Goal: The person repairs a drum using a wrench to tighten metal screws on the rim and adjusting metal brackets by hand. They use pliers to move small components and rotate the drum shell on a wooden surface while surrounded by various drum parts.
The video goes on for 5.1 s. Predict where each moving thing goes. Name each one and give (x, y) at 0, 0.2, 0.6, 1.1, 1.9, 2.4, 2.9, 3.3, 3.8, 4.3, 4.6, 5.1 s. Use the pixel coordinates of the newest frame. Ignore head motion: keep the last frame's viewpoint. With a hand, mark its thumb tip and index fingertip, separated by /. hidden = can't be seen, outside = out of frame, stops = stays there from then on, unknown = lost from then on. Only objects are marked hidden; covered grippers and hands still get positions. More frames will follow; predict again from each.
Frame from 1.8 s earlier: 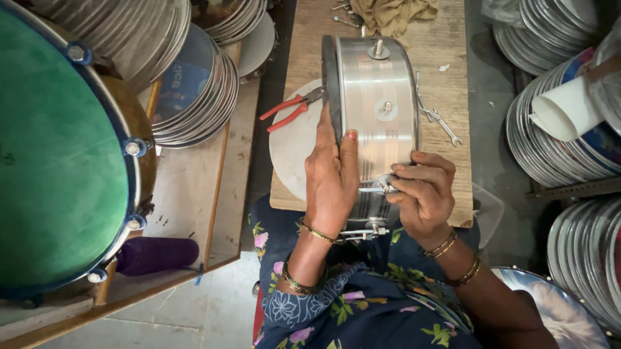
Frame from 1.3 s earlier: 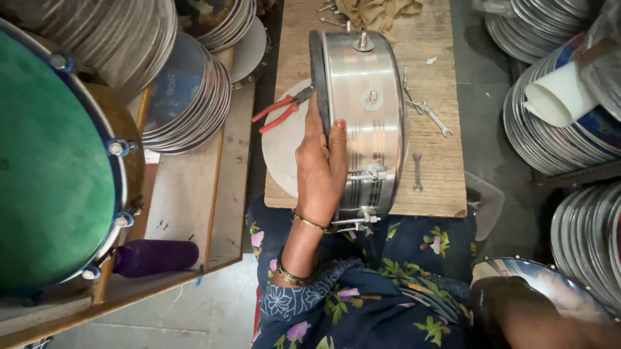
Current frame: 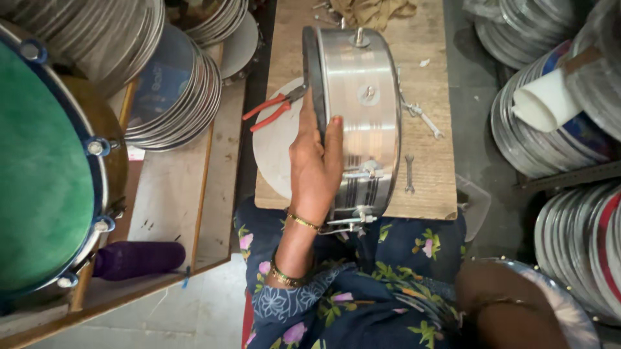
silver metal drum: (354, 124) (367, 111) (351, 119) (356, 115) (351, 113) (351, 114) (354, 118) (358, 114) (365, 119) (358, 125) (361, 128) (357, 123)
left hand: (336, 119)/(311, 83) (347, 113)/(318, 76) (332, 118)/(308, 82) (336, 110)/(310, 76) (331, 119)/(302, 82) (331, 113)/(304, 81) (332, 126)/(308, 90) (331, 128)/(311, 99) (339, 148)/(316, 117) (333, 160)/(311, 130) (337, 157)/(319, 127) (332, 152)/(312, 123)
right hand: (430, 284)/(432, 251) (417, 274)/(422, 242) (406, 245)/(413, 216) (385, 181)/(398, 165) (369, 181)/(378, 170) (376, 167)/(380, 164) (442, 147)/(446, 135) (454, 158)/(457, 152) (409, 117)/(406, 104) (409, 119)/(407, 115) (416, 141)/(415, 128) (414, 129)/(416, 125)

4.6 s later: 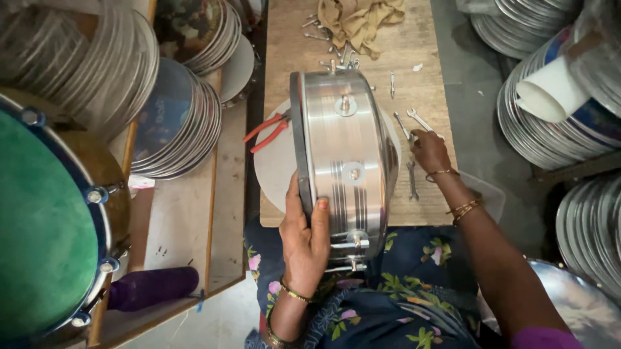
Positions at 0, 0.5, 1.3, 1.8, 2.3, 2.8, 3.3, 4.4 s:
silver metal drum: (343, 167) (337, 163) (340, 162) (336, 168) (333, 173) (334, 169) (331, 165) (326, 164)
hooked metal tension rod: hidden hidden (439, 121) (375, 176) (356, 183) (384, 172) (349, 171) (332, 178)
right hand: (414, 145)/(413, 132) (412, 133)/(413, 128) (465, 109)/(468, 101) (381, 179)/(400, 159) (368, 187)/(379, 169) (410, 182)/(413, 167) (378, 177)/(387, 172) (367, 172)/(375, 169)

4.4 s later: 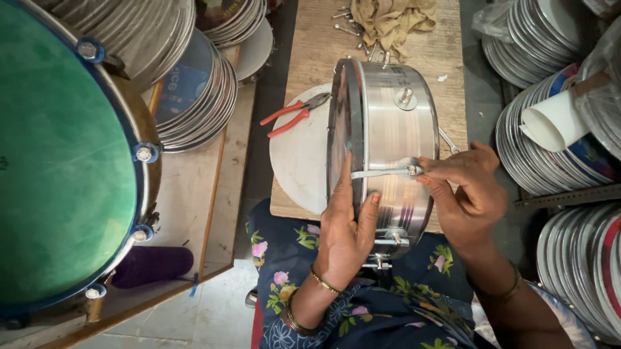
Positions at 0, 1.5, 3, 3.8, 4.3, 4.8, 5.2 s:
silver metal drum: (384, 157) (394, 164) (392, 165) (392, 168) (394, 167) (390, 168) (387, 171)
hooked metal tension rod: (384, 173) (392, 175) (395, 176) (395, 175) (399, 175) (396, 172) (391, 175)
left hand: (374, 193)/(345, 153) (363, 178)/(363, 164) (362, 183)/(361, 169) (360, 181)/(359, 167) (365, 180)/(366, 166) (362, 175)/(363, 163) (353, 180)/(354, 167)
right hand: (419, 174)/(430, 171) (431, 187)/(435, 172) (429, 183)/(428, 173) (433, 185)/(434, 169) (431, 182)/(434, 169) (435, 174)/(435, 163) (427, 182)/(427, 169)

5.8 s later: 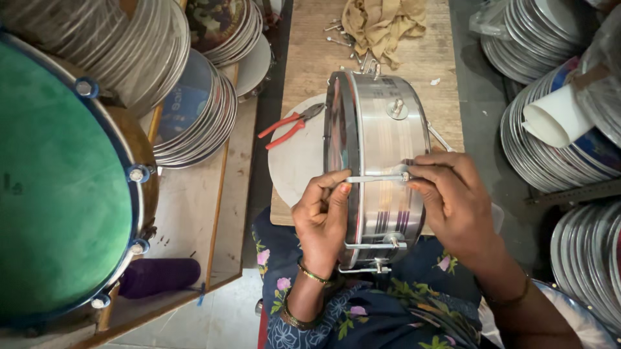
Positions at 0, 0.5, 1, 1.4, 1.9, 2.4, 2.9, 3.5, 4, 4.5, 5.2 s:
left hand: (345, 186)/(344, 175) (344, 182)/(343, 172) (374, 208)/(337, 164) (373, 205)/(341, 166) (369, 205)/(340, 164) (368, 207)/(339, 167) (370, 206)/(338, 165) (368, 207)/(336, 166) (365, 207)/(332, 167) stops
right hand: (411, 181)/(414, 169) (414, 180)/(410, 163) (411, 182)/(411, 168) (413, 188)/(418, 172) (411, 188)/(417, 173) (415, 179)/(418, 171) (411, 183)/(417, 169) (413, 179)/(417, 170) (407, 180)/(412, 173) (402, 182)/(411, 172) (400, 185)/(405, 175)

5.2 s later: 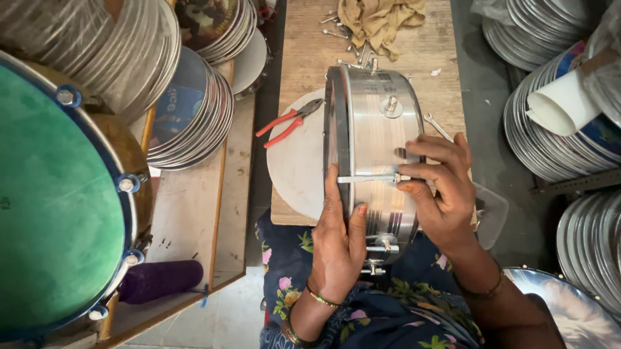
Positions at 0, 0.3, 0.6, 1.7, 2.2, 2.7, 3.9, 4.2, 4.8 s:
silver metal drum: (375, 163) (373, 159) (373, 162) (362, 211) (363, 204) (353, 176) (369, 159) (375, 149) (375, 150)
hooked metal tension rod: (373, 178) (368, 173) (370, 177) (353, 104) (359, 100) (349, 74) (369, 52) stops
hooked metal tension rod: hidden hidden hidden (418, 127) (418, 127) (418, 127) (428, 136) (416, 142) (438, 142)
left hand: (360, 204)/(328, 165) (356, 203)/(324, 166) (357, 206)/(322, 168) (332, 235)/(314, 196) (330, 230)/(315, 194) (313, 221)/(293, 189) (338, 179)/(315, 147) (346, 175)/(320, 142) (349, 175)/(333, 143)
right hand: (397, 182)/(402, 171) (394, 176)/(398, 164) (396, 178)/(401, 167) (427, 185)/(421, 166) (377, 182)/(364, 180) (372, 141)/(363, 139) (437, 142)/(439, 138) (416, 149)/(416, 139) (412, 173)/(413, 169)

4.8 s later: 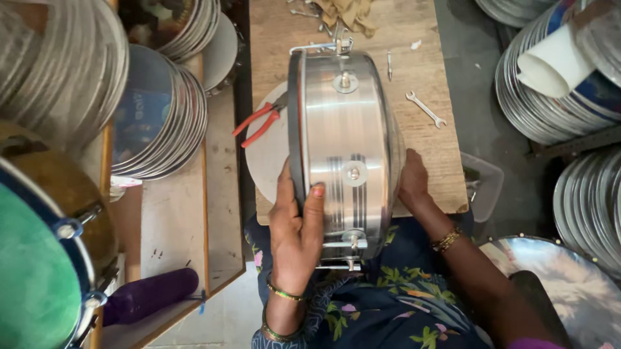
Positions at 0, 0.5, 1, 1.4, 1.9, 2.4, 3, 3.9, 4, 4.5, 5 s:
silver metal drum: (343, 155) (337, 164) (336, 172) (336, 176) (333, 173) (330, 174) (331, 171) (338, 171) (339, 171) (348, 172) (352, 175)
hooked metal tension rod: (320, 47) (304, 54) (294, 66) (293, 69) (290, 67) (287, 70) (286, 69) (299, 66) (302, 65) (315, 63) (329, 66)
hooked metal tension rod: (416, 130) (449, 137) (354, 204) (350, 197) (380, 169) (334, 183) (318, 187) (329, 187) (332, 186) (345, 182) (353, 186)
left hand: (317, 187)/(297, 153) (314, 190)/(295, 153) (316, 191)/(292, 154) (320, 190)/(294, 153) (321, 190)/(292, 152) (326, 191)/(298, 154) (303, 187)/(297, 170) (305, 181)/(302, 174) (308, 184)/(305, 174) (315, 181)/(314, 173) (321, 180)/(318, 172)
right hand: (400, 158)/(401, 152) (479, 117)/(486, 110) (383, 184)/(383, 164) (375, 180)/(375, 165) (408, 165)/(420, 155) (371, 167)/(382, 153) (362, 182)/(372, 160) (378, 182)/(379, 164) (385, 175)/(383, 156) (390, 175)/(391, 160) (398, 178)/(396, 163)

